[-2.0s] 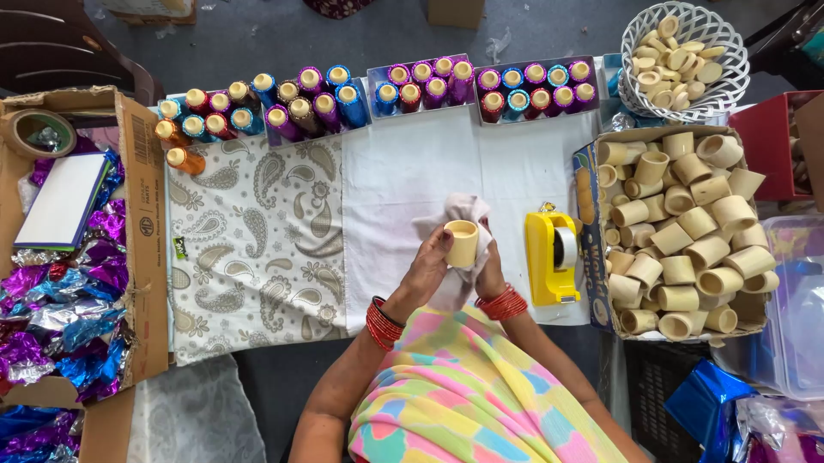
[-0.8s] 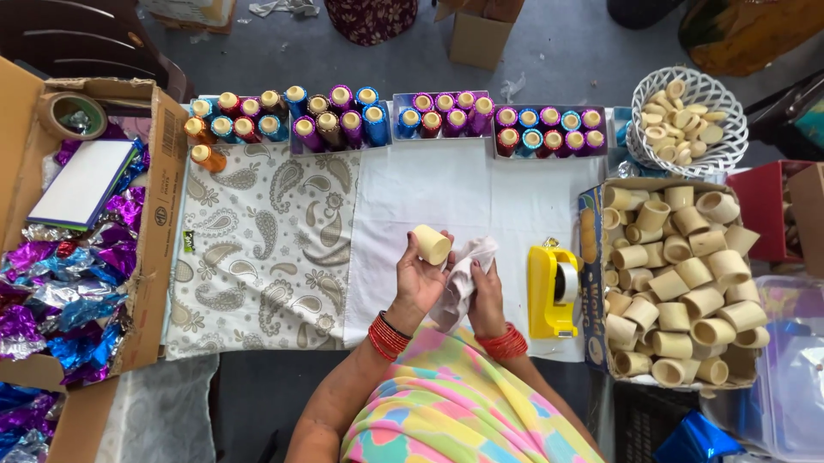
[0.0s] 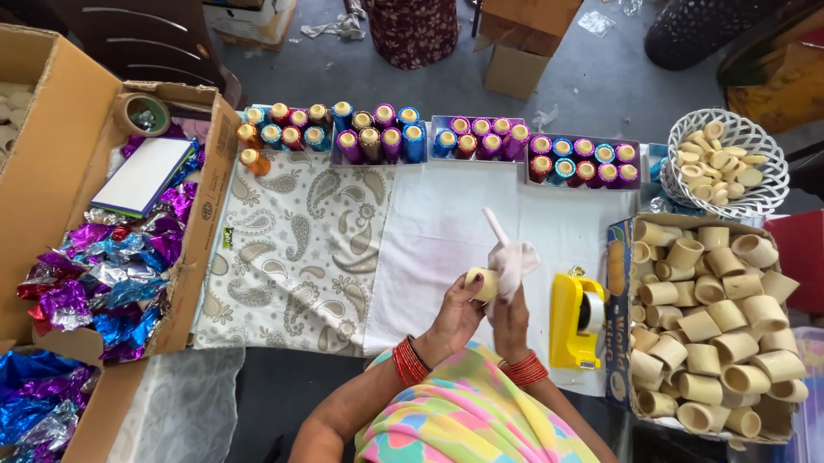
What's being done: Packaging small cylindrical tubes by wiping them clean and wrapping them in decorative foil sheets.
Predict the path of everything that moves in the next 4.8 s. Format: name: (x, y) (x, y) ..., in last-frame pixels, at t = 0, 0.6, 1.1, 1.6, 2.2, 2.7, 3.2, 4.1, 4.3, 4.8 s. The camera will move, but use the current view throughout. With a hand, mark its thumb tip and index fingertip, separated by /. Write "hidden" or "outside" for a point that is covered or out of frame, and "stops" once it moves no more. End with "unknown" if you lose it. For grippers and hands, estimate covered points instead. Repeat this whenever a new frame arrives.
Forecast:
pale wooden tube: (482, 284) (489, 279) (461, 244) (473, 266) (494, 263) (472, 292) (484, 305) (489, 297) (471, 295) (431, 289)
pinkish-white wiping cloth: (510, 261) (512, 251) (504, 295) (496, 272) (524, 298) (515, 291) (505, 279) (495, 273) (482, 268) (545, 322)
left hand: (476, 276)/(487, 272) (484, 276)/(488, 261) (444, 241)/(459, 228) (466, 260)/(485, 259) (526, 301)/(482, 243) (487, 295)/(459, 268) (482, 290)/(493, 280) (472, 280)/(481, 281) (461, 280)/(472, 284) (418, 270)/(439, 277)
right hand: (501, 292)/(504, 269) (519, 278)/(511, 260) (527, 291)/(532, 279) (505, 268)/(511, 261) (552, 264)/(544, 255) (523, 291)/(547, 273) (499, 298)/(511, 265) (508, 279)/(504, 256) (473, 296)/(484, 263) (561, 295)/(569, 277)

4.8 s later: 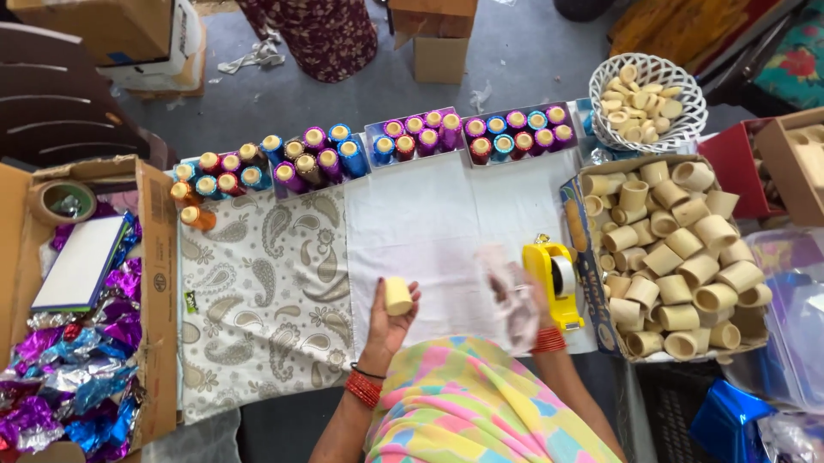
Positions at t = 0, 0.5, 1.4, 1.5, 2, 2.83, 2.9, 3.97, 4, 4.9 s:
pale wooden tube: (397, 296) (365, 299) (452, 276) (457, 276) (434, 295) (440, 264) (441, 261) (426, 263) (427, 263) (456, 278)
pinkish-white wiping cloth: (510, 298) (761, 315) (462, 245) (464, 246) (614, 225) (451, 256) (456, 249) (450, 246) (447, 248) (453, 245)
left hand: (379, 281)/(402, 282) (345, 288)/(364, 285) (446, 273)/(449, 253) (443, 272)/(455, 254) (435, 289)/(438, 276) (450, 268)/(445, 250) (450, 267)/(445, 249) (432, 261)/(438, 254) (429, 260)/(436, 254) (446, 266)/(457, 260)
right hand: (517, 269)/(522, 249) (819, 312)/(816, 293) (464, 268)/(474, 234) (476, 261)/(475, 229) (616, 215)/(594, 195) (456, 278)/(457, 255) (460, 273)/(465, 247) (451, 277)/(450, 250) (445, 285)/(447, 255) (473, 255)/(458, 237)

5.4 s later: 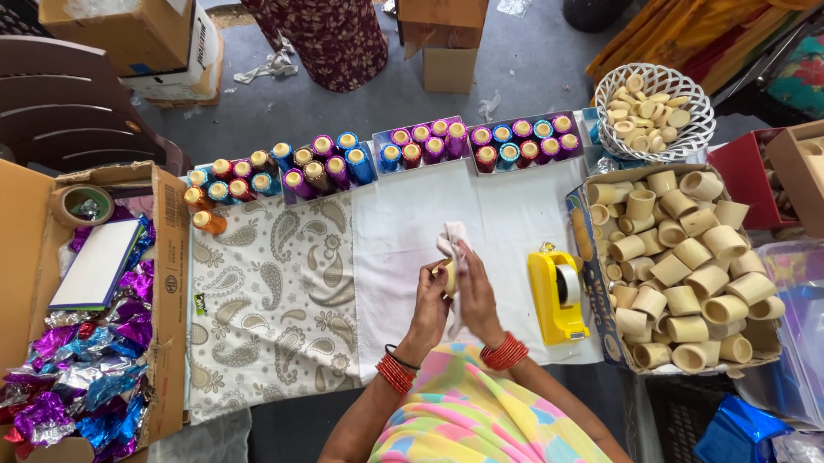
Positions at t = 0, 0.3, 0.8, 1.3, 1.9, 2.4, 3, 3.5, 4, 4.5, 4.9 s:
pale wooden tube: (448, 277) (449, 278) (441, 274) (432, 277) (436, 273) (458, 284) (451, 288) (425, 276) (433, 263) (447, 281) (449, 284)
right hand: (463, 270)/(462, 244) (468, 269)/(465, 241) (459, 268)/(459, 238) (448, 286)/(450, 253) (457, 275)/(462, 244) (476, 259)/(455, 259) (474, 270)/(468, 246) (439, 301)/(440, 269) (448, 280)/(459, 249) (472, 263)/(467, 238) (468, 266)/(473, 236)

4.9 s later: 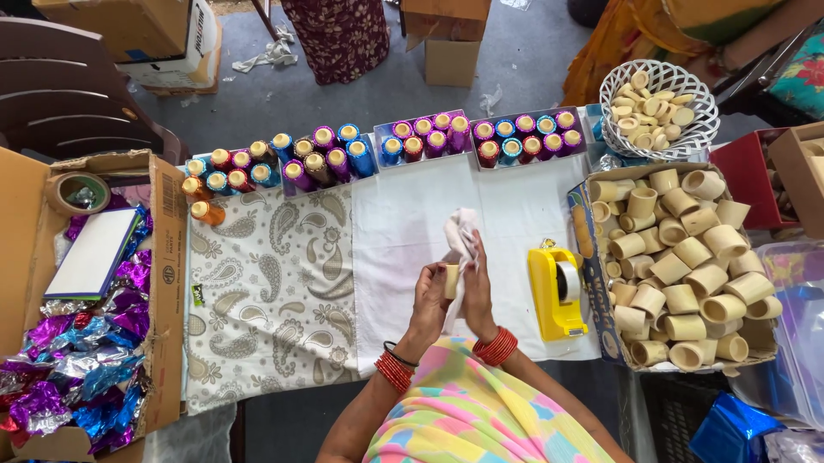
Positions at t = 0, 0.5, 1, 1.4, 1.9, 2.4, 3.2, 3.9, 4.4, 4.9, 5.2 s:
pale wooden tube: (449, 280) (439, 273) (429, 267) (443, 280) (444, 282) (446, 279) (438, 275) (418, 264) (452, 267) (448, 275) (449, 266)
pinkish-white wiping cloth: (461, 242) (439, 251) (446, 246) (449, 250) (447, 252) (451, 247) (460, 238) (438, 255) (452, 242) (451, 242) (463, 239)
left hand: (440, 268)/(450, 268) (430, 272)/(436, 267) (434, 269)/(433, 261) (432, 272)/(446, 263) (430, 271)/(445, 261) (443, 275)/(449, 262) (422, 267)/(438, 260) (430, 273)/(423, 257) (446, 273)/(445, 251) (445, 270)/(453, 255) (442, 264)/(456, 249)
right hand: (470, 264)/(475, 234) (440, 292)/(439, 259) (450, 275)/(457, 244) (458, 270)/(453, 249) (462, 257)/(440, 250) (467, 261)/(451, 249) (478, 246)/(466, 230) (445, 291)/(442, 260) (473, 246)/(451, 235) (465, 260)/(467, 234) (474, 250)/(461, 233)

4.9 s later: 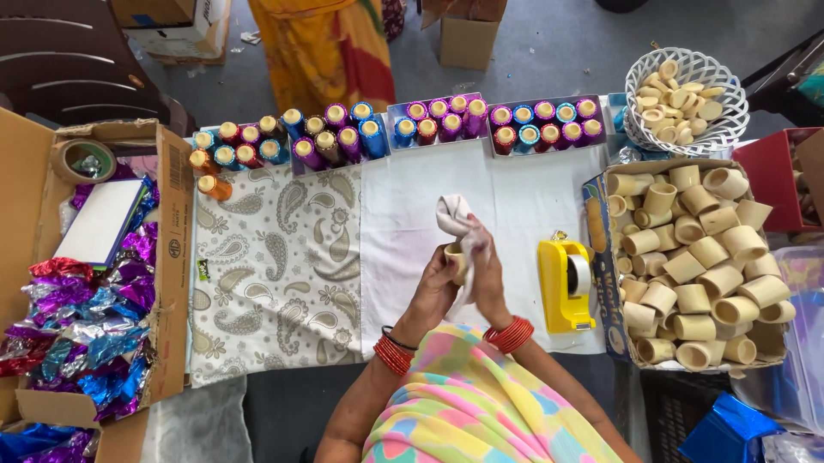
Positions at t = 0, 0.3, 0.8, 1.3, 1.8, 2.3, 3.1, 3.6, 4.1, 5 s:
pale wooden tube: (456, 262) (457, 254) (464, 261) (440, 257) (439, 256) (448, 261) (449, 267) (448, 269) (448, 276) (441, 269)
pinkish-white wiping cloth: (461, 229) (473, 227) (476, 231) (474, 256) (494, 273) (491, 273) (483, 299) (473, 291) (479, 295) (461, 299)
left hand: (452, 257)/(461, 243) (450, 252)/(464, 237) (447, 255)/(459, 247) (441, 247)/(444, 240) (441, 247)/(442, 239) (456, 253)/(453, 245) (459, 259)/(453, 253) (461, 263)/(452, 253) (459, 265)/(451, 260) (448, 257)/(446, 254)
right hand: (474, 249)/(477, 222) (484, 238)/(470, 220) (493, 226)/(475, 215) (499, 254)/(488, 251) (501, 265)/(491, 249) (496, 256)/(487, 247) (477, 285)/(476, 263) (482, 280)/(483, 263) (486, 270)/(487, 267) (467, 282)/(464, 259)

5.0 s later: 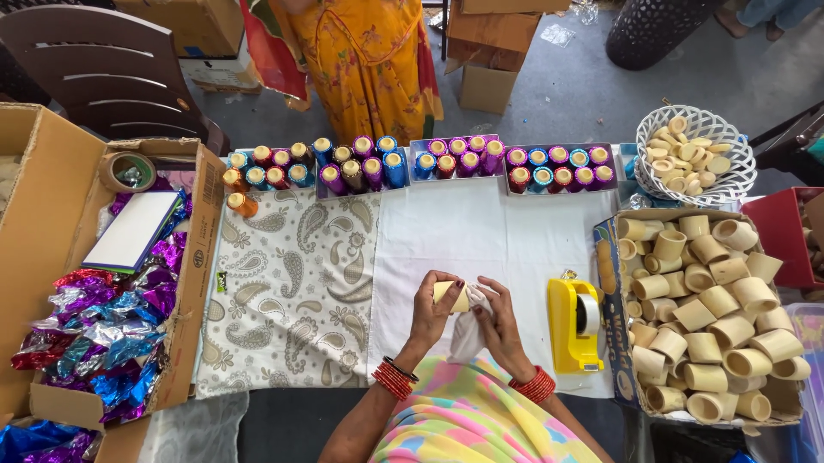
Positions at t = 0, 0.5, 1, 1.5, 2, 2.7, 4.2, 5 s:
pale wooden tube: (451, 297) (458, 295) (459, 299) (466, 297) (466, 304) (476, 298) stops
pinkish-white wiping cloth: (469, 328) (481, 333) (472, 330) (477, 336) (477, 334) (488, 330) (487, 332) (489, 319)
left hand: (458, 285)/(456, 283) (472, 295)/(458, 280) (465, 286)/(464, 285) (471, 298)/(456, 273) (467, 287)/(461, 295) (464, 277)/(463, 294) (481, 304)/(476, 276) (471, 284)/(464, 286)
right hand: (476, 312)/(473, 288) (481, 302)/(479, 290) (463, 321)/(477, 298) (474, 314)/(479, 293) (475, 320)/(486, 301) (483, 317)/(496, 298) (485, 310)/(488, 296) (482, 316)/(493, 302)

